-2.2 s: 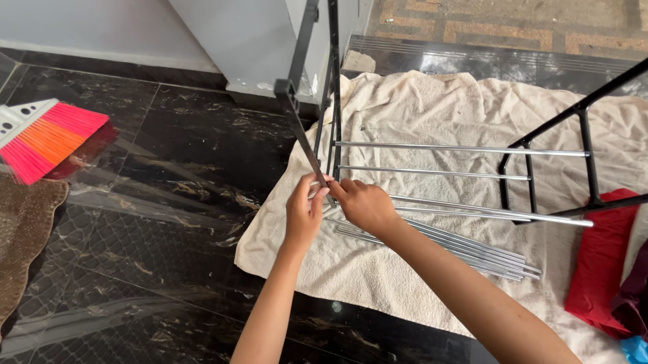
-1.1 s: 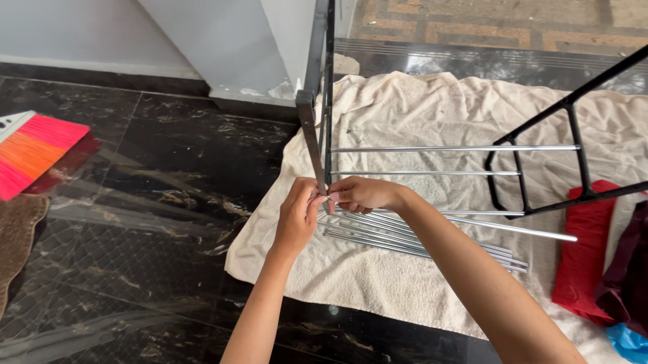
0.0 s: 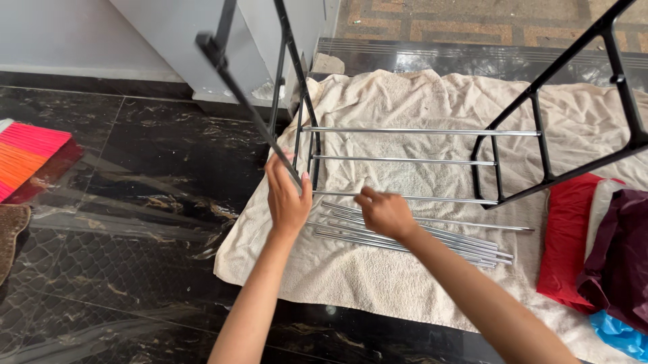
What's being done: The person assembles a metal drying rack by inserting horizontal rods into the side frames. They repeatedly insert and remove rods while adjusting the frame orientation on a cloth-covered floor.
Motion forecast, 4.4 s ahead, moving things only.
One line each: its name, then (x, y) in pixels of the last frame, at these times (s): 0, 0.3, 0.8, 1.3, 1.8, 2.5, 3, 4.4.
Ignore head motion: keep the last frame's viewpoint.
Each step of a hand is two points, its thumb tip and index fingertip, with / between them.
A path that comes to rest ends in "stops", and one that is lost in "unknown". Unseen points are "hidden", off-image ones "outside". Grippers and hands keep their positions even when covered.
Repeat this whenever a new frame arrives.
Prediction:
black rack side frame: (278, 89) (279, 102) (289, 86) (287, 69) (287, 77) (297, 86) (300, 93) (280, 108)
silver metal rod: (420, 131) (420, 131) (452, 132) (459, 127) (448, 131) (440, 132) (442, 136) (445, 146)
left hand: (303, 174)/(288, 156) (331, 204)/(331, 204) (339, 132)/(331, 119) (344, 125)/(332, 125) (345, 127)/(331, 121) (319, 128)/(316, 125) (318, 123)/(318, 115) (316, 132)/(318, 122)
right hand: (371, 201)/(360, 200) (389, 161)/(379, 149) (399, 132)/(409, 132) (405, 129)/(414, 132) (401, 130)/(410, 132) (390, 131)/(385, 118) (334, 143)/(332, 134) (320, 144)/(322, 147)

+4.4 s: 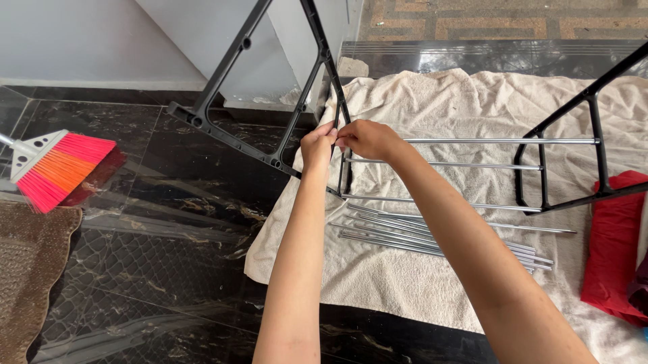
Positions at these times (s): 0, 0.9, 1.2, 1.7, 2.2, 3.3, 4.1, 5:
black rack side frame: (299, 109) (292, 106) (300, 101) (251, 125) (292, 118) (467, 102) stops
black rack side frame: (599, 142) (599, 142) (599, 142) (599, 142) (599, 142) (599, 142) outside outside
silver metal rod: (466, 141) (468, 152) (465, 158) (482, 149) (456, 174) (439, 159) (417, 156) (408, 167)
left hand: (334, 131)/(336, 121) (327, 129)/(327, 122) (330, 128)/(333, 132) (302, 137)/(311, 142) (319, 133)/(308, 118) (499, 172)/(505, 147) (534, 163)/(536, 160) (542, 161)/(528, 173)
right hand: (338, 143)/(341, 146) (335, 147)/(342, 138) (341, 142)/(344, 136) (354, 131)/(360, 130) (387, 159)/(365, 136) (615, 193)/(610, 188) (557, 161)/(551, 152) (554, 162)/(547, 153)

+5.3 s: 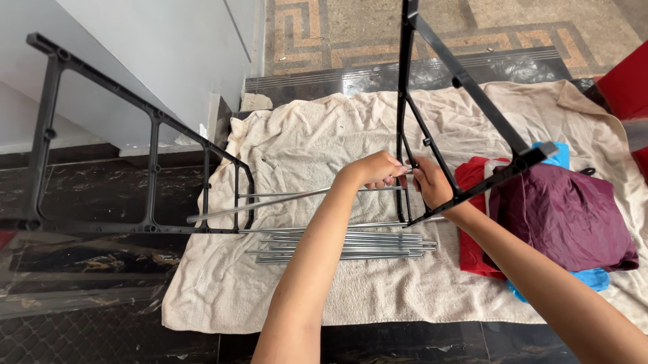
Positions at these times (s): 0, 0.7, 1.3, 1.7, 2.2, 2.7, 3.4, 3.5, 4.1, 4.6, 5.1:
black rack side frame: (432, 138) (454, 130) (446, 128) (430, 136) (449, 128) (441, 133) (459, 124) (461, 123) (464, 122) (465, 120) (472, 114)
silver metal rod: (302, 195) (309, 180) (308, 183) (305, 198) (313, 188) (311, 194) (310, 216) (308, 217) (314, 220) (327, 262) (330, 259)
left hand: (404, 169)/(399, 183) (396, 176)/(391, 167) (397, 171)/(390, 175) (390, 173)/(384, 188) (393, 183)/(386, 173) (386, 177)/(387, 179) (370, 202)/(405, 199) (373, 202)/(409, 200) (385, 212)/(424, 216) (384, 260)/(422, 259) (384, 253)/(415, 251)
right hand: (415, 170)/(409, 163) (423, 164)/(416, 156) (421, 162)/(414, 155) (414, 166)/(406, 159) (424, 164)/(416, 156) (421, 165)/(412, 157) (428, 161)/(420, 154) (428, 160)/(420, 153) (429, 159)/(421, 153) stops

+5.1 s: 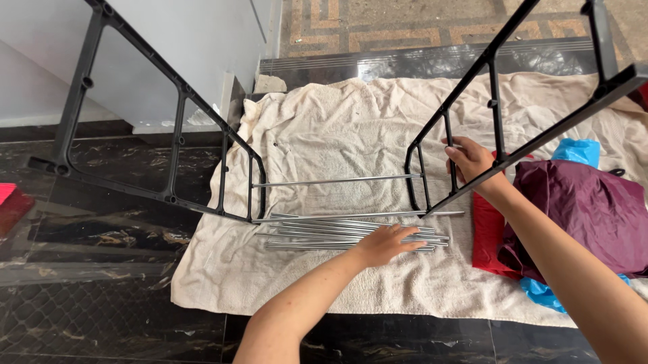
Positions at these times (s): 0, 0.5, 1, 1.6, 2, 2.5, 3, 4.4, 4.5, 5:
black rack side frame: (177, 144) (177, 144) (177, 105) (203, 108) (243, 143) (244, 140) (249, 148) (252, 139) stops
black rack side frame: (496, 104) (489, 103) (444, 92) (432, 80) (433, 137) (428, 137) (424, 130) stops
silver metal rod: (339, 216) (338, 216) (338, 201) (338, 187) (345, 184) (352, 189) (364, 186) (369, 185) stops
left hand: (393, 245)/(425, 243) (354, 218)/(354, 205) (346, 203)/(342, 199) (343, 187)/(341, 188) (357, 183)/(355, 184) (281, 176)/(287, 165) (250, 187)/(253, 185) (254, 177)/(258, 187) stops
right hand: (448, 149)/(443, 143) (456, 151)/(447, 156) (421, 222)/(413, 215) (415, 186)/(406, 179) (441, 187)/(425, 181) (393, 190)/(389, 181) (288, 200)/(287, 186) (262, 193)/(261, 185) stops

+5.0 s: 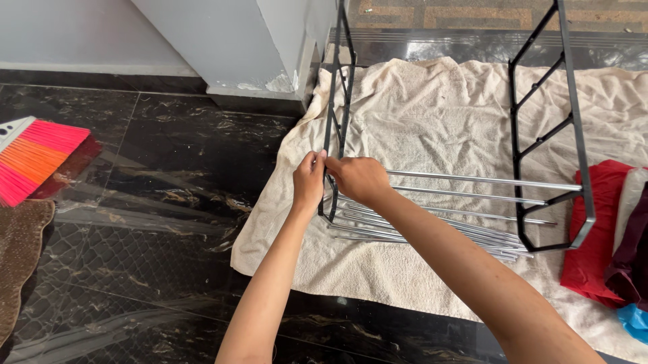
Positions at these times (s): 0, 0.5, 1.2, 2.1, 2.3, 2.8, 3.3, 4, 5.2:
black rack side frame: (338, 111) (337, 113) (337, 115) (356, 106) stops
black rack side frame: (546, 126) (546, 126) (546, 126) (544, 110) (544, 109) (556, 109) (553, 107) stops
silver metal rod: (453, 177) (448, 169) (440, 170) (437, 156) (425, 156) (415, 160) (416, 165) (408, 155) (424, 156)
left hand: (323, 151)/(327, 167) (324, 154)/(327, 167) (315, 156)/(318, 168) (513, 185)/(521, 158) (539, 173)/(539, 162) (520, 166)/(537, 159) (527, 167)/(536, 163) (535, 164)/(526, 174) (509, 160)/(509, 165)
right hand: (331, 172)/(332, 165) (331, 177)/(341, 168) (428, 181)/(407, 159) (554, 186)/(549, 165) (546, 185)/(543, 162) (554, 184)/(550, 163) (554, 183)/(546, 163) (546, 182)/(542, 169) (548, 173)/(547, 163)

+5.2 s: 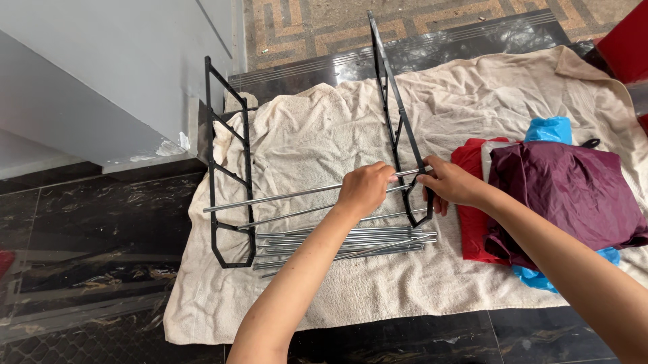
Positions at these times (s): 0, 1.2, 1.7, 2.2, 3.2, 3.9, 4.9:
black rack side frame: (399, 123) (402, 128) (400, 128) (413, 125) (408, 125) (408, 122) (406, 119)
silver metal rod: (317, 190) (320, 190) (315, 201) (283, 218) (346, 246) hidden hidden
left hand: (387, 175)/(389, 179) (376, 184)/(368, 182) (375, 184)/(368, 195) (337, 186)/(337, 202) (383, 243)/(398, 230) (384, 221)/(396, 211) (419, 186)/(413, 185)
right hand: (421, 178)/(422, 166) (424, 179)/(423, 175) (422, 180)/(422, 170) (440, 173)/(436, 170) (433, 176)/(428, 172) (425, 176)/(434, 169) (430, 171)/(434, 177)

